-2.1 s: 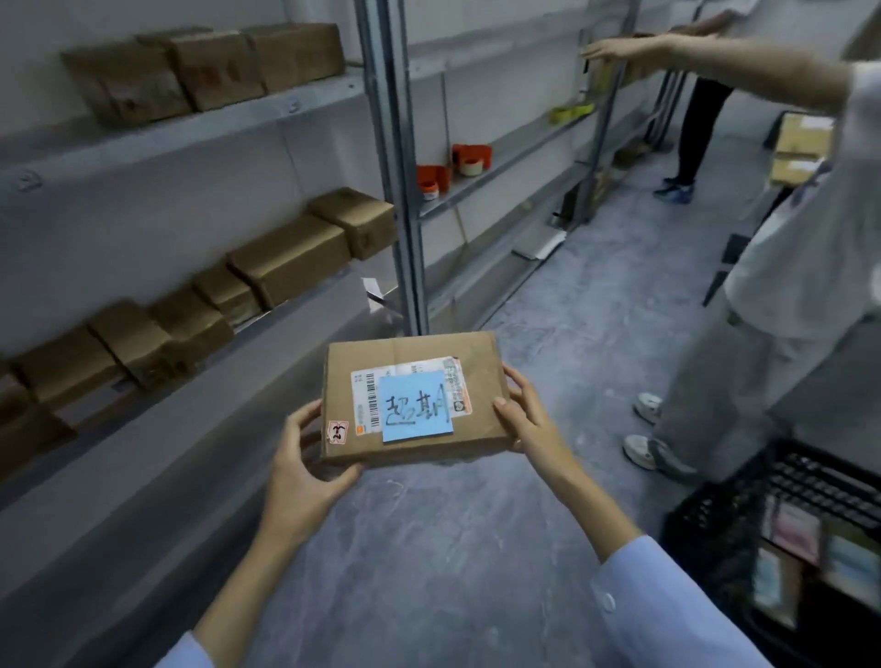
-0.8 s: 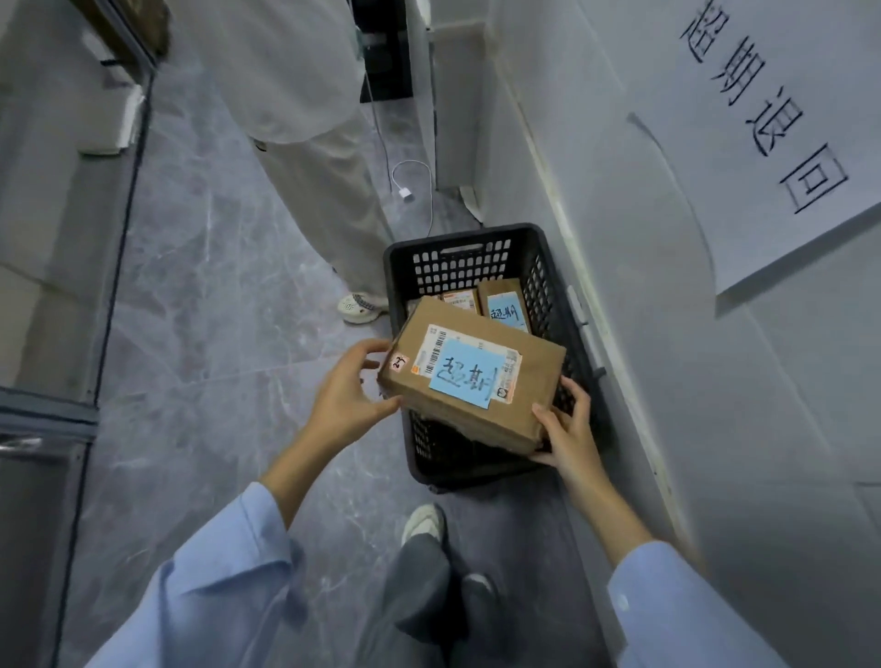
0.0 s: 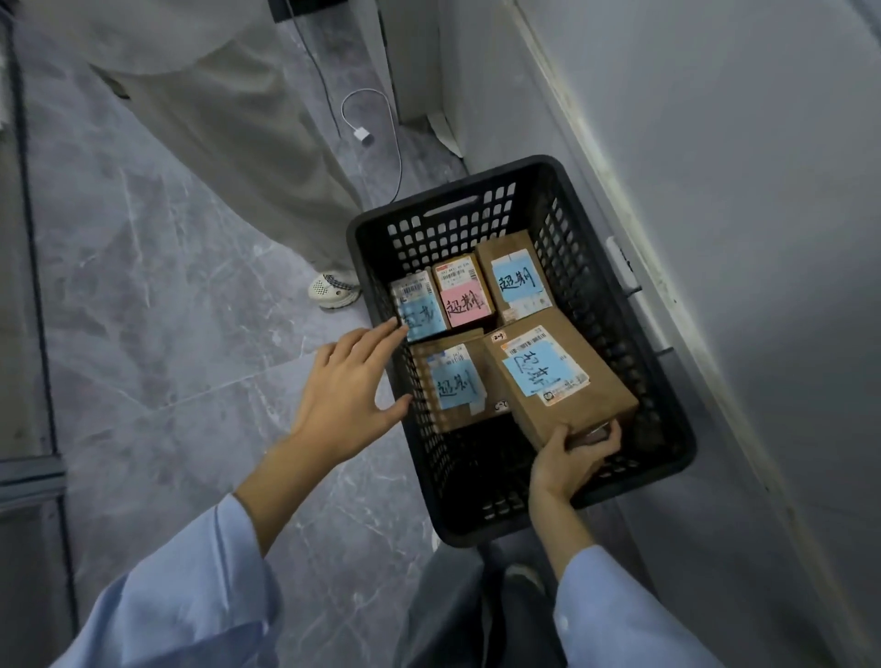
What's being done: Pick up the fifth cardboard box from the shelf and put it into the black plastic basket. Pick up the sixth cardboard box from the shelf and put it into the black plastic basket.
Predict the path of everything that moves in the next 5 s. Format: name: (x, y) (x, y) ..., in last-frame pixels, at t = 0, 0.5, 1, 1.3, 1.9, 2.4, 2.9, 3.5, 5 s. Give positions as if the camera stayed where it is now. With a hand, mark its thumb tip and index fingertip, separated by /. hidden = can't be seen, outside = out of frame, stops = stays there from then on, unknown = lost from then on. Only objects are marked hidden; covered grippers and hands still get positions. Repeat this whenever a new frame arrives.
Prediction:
flat cardboard box with blue note on shipping label: (557, 376) (555, 389) (556, 419) (571, 490) hidden hidden hidden hidden hidden
left hand: (411, 392)/(399, 327) (410, 404)/(403, 345) (403, 451)/(381, 384) (317, 557)/(263, 465) unknown
right hand: (564, 426)/(613, 425) (546, 426)/(600, 428) (521, 408)/(554, 364) (460, 447)/(477, 365) unknown

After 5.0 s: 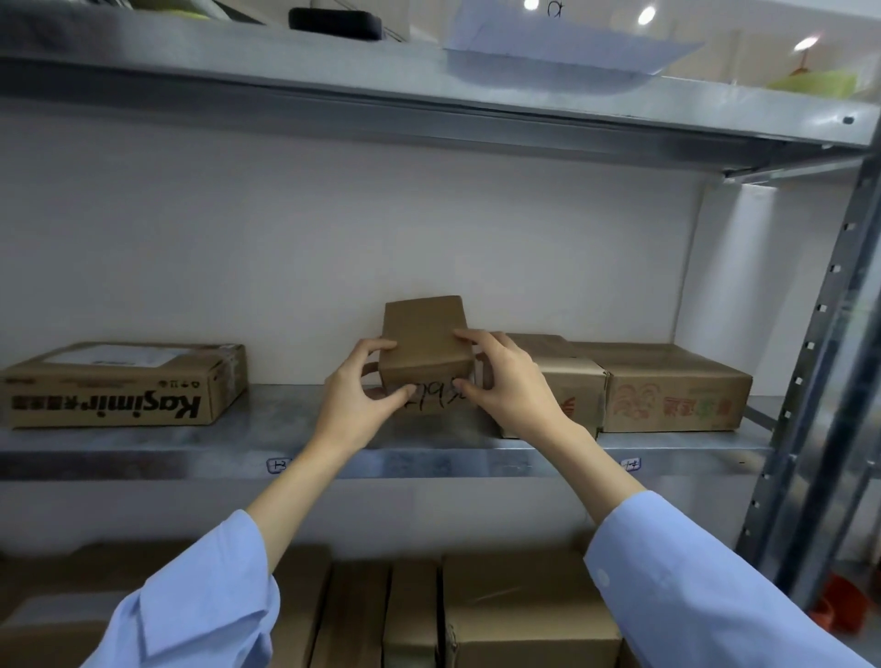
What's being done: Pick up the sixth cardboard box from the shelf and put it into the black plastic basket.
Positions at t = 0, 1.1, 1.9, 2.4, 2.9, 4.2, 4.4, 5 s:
small taped cardboard box with white label: (425, 347) (450, 327) (440, 340) (433, 370) (424, 392) (452, 392) stops
cardboard box with red MEI'S print and blue note: (557, 383) (557, 383) (557, 383) (557, 383) (557, 383) (544, 385) (544, 386) (558, 337)
left hand: (414, 387)/(396, 347) (432, 373)/(403, 300) (424, 373)/(396, 315) (419, 393)/(396, 336) (410, 415)/(394, 362) (534, 386)/(507, 344) (529, 385)/(507, 345) (545, 346)/(516, 314)
right hand: (457, 380)/(458, 328) (454, 369)/(499, 294) (450, 367)/(479, 319) (452, 386)/(473, 335) (448, 403)/(460, 362) (572, 389)/(583, 350) (567, 390)/(576, 354) (590, 363)/(601, 330)

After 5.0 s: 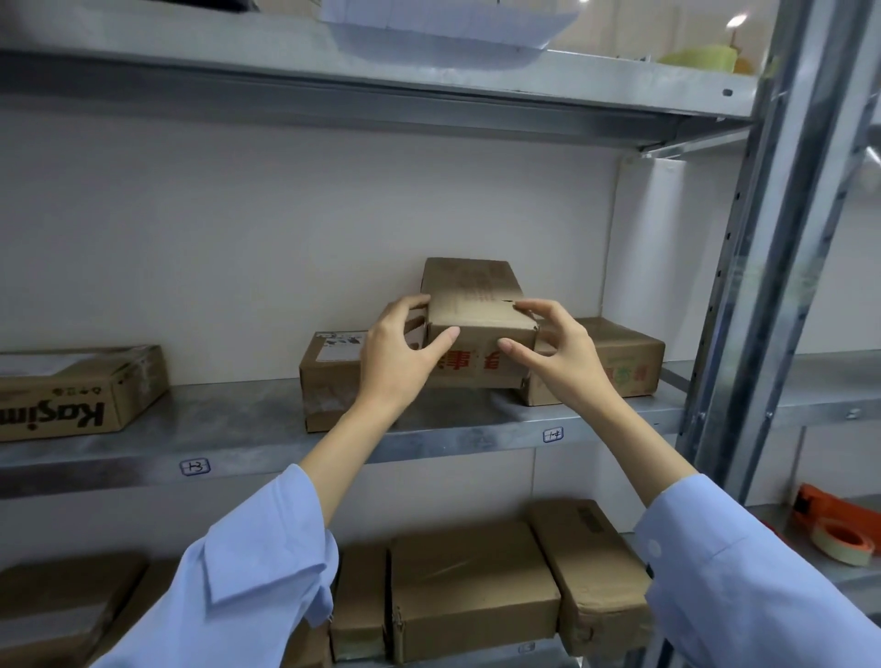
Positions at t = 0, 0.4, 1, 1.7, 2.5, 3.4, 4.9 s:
cardboard box with red MEI'S print and blue note: (476, 317) (477, 305) (476, 297) (480, 298) (480, 304) (481, 318) (451, 303)
left hand: (456, 326)/(429, 296) (452, 341)/(423, 294) (455, 336)/(422, 285) (458, 335)/(417, 264) (461, 337)/(420, 278) (419, 320)/(392, 257) (402, 334)/(376, 276)
right hand: (502, 340)/(513, 307) (509, 341)/(520, 295) (505, 349)/(542, 275) (497, 339)/(547, 262) (503, 345)/(541, 271) (524, 357)/(544, 292) (504, 322)/(526, 279)

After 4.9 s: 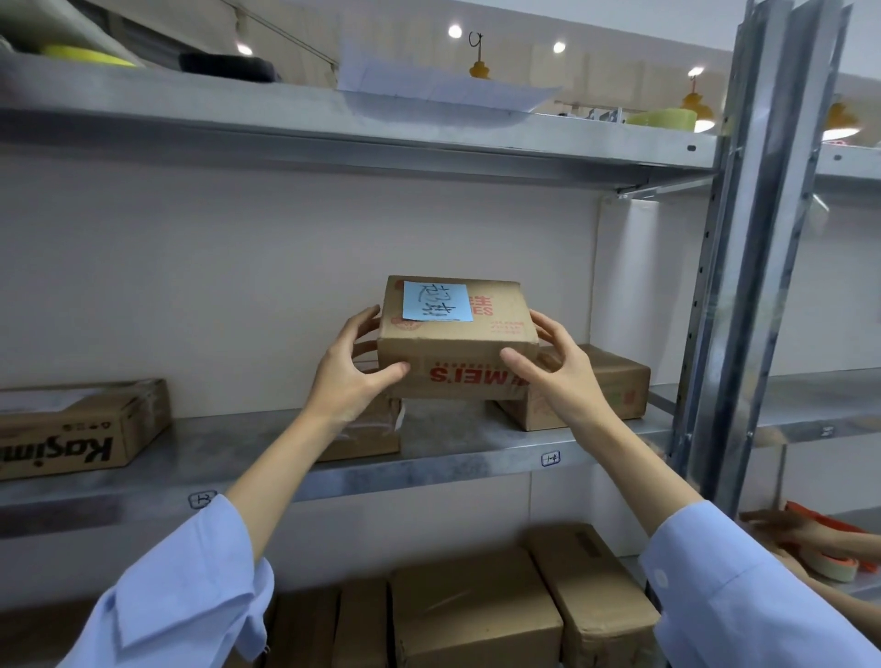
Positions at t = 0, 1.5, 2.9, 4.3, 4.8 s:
cardboard box with red MEI'S print and blue note: (457, 336) (436, 324) outside hidden hidden
left hand: (409, 365)/(383, 310) (394, 380)/(377, 316) outside unknown
right hand: (504, 352)/(522, 312) (486, 349)/(502, 317) outside unknown

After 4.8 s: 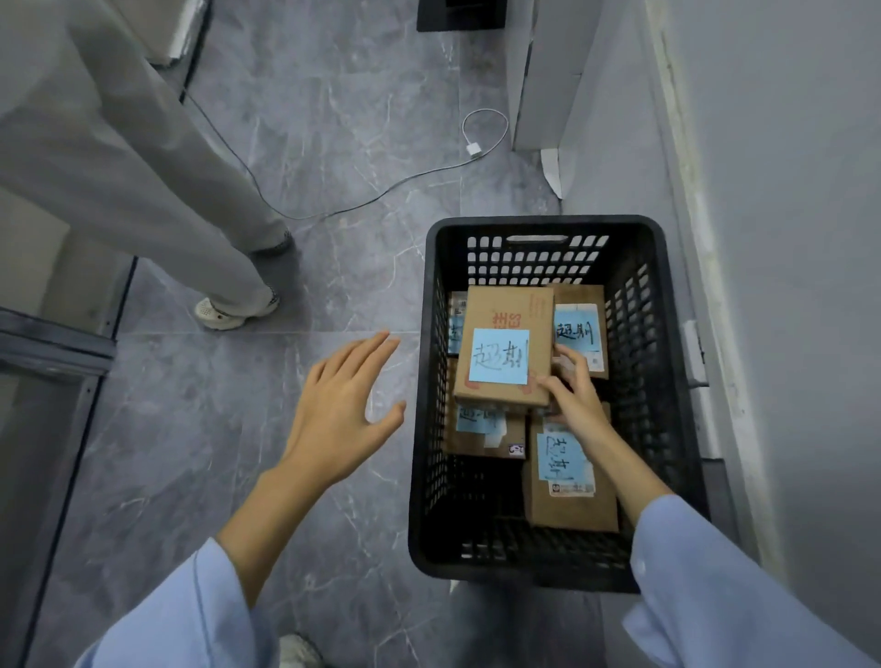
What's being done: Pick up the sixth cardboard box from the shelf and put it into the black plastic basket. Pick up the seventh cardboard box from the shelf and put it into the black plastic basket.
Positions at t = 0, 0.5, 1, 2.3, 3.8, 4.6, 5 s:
cardboard box with red MEI'S print and blue note: (505, 346) (482, 319) (476, 319) hidden hidden hidden hidden
left hand: (403, 398)/(395, 335) (401, 380)/(393, 325) (373, 384)/(359, 323) unknown
right hand: (533, 369)/(551, 342) (503, 336)/(516, 317) (499, 346)/(516, 305) unknown

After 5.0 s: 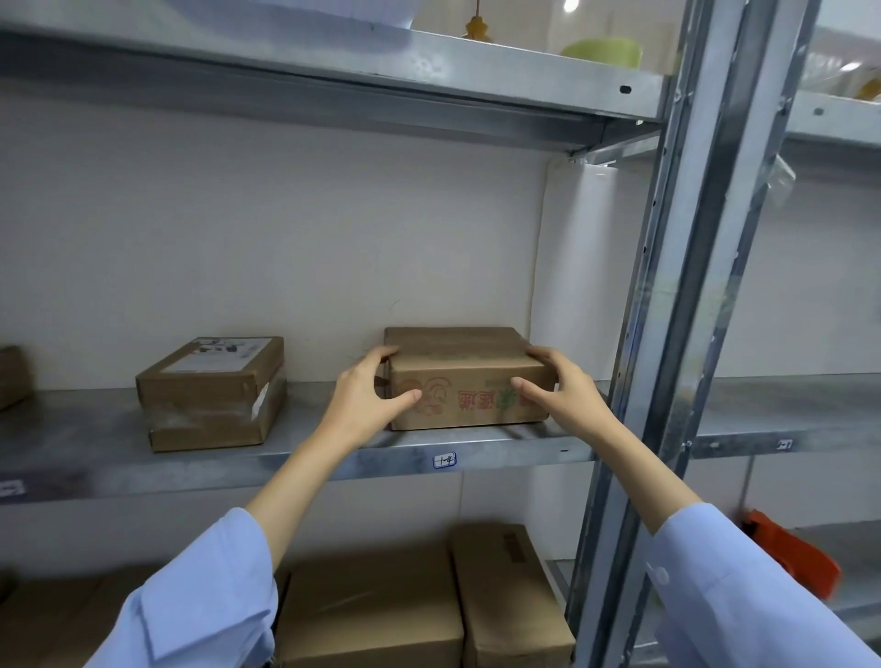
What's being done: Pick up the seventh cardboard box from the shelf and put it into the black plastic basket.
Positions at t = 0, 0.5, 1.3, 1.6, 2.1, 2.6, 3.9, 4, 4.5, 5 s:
wide cardboard box with red and green print: (465, 377) (459, 337) (469, 349) (470, 362) (479, 375) (484, 382) (503, 382) (503, 382) hidden hidden
left hand: (418, 392)/(399, 349) (407, 380)/(381, 331) (413, 380)/(378, 319) (419, 386)/(380, 335) (424, 397)/(404, 349) (432, 400)/(415, 356) (324, 402)/(302, 345) (259, 420)/(232, 362) outside unknown
right hand: (515, 378)/(527, 347) (514, 370)/(531, 333) (513, 377)/(546, 327) (519, 380)/(558, 343) (521, 396)/(547, 343) (527, 399)/(552, 359) (402, 381)/(419, 335) (343, 389)/(362, 340) outside outside

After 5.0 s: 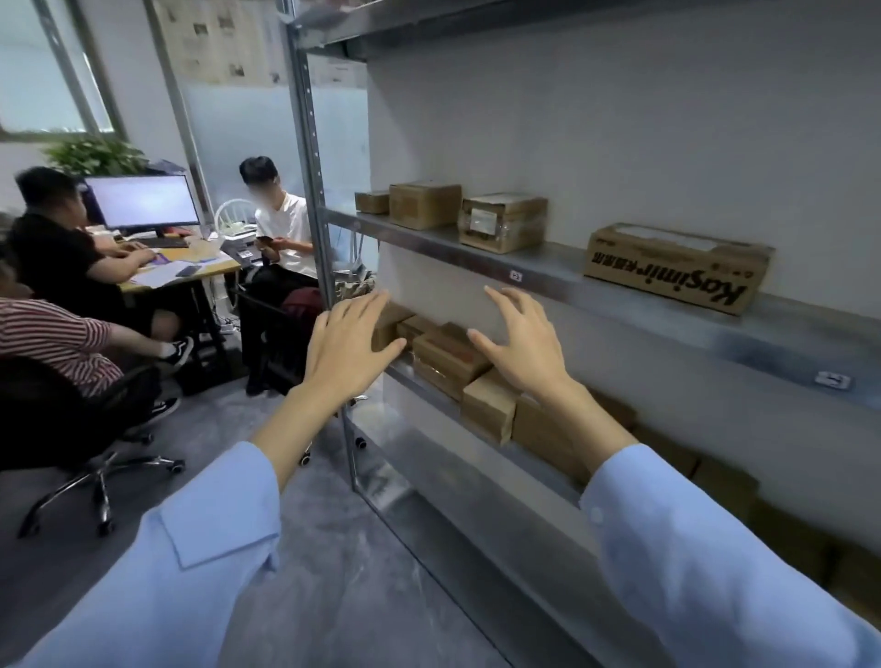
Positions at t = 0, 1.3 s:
left hand: (403, 334)/(385, 288) (344, 303)/(342, 283)
right hand: (471, 326)/(490, 283) (384, 302)/(402, 291)

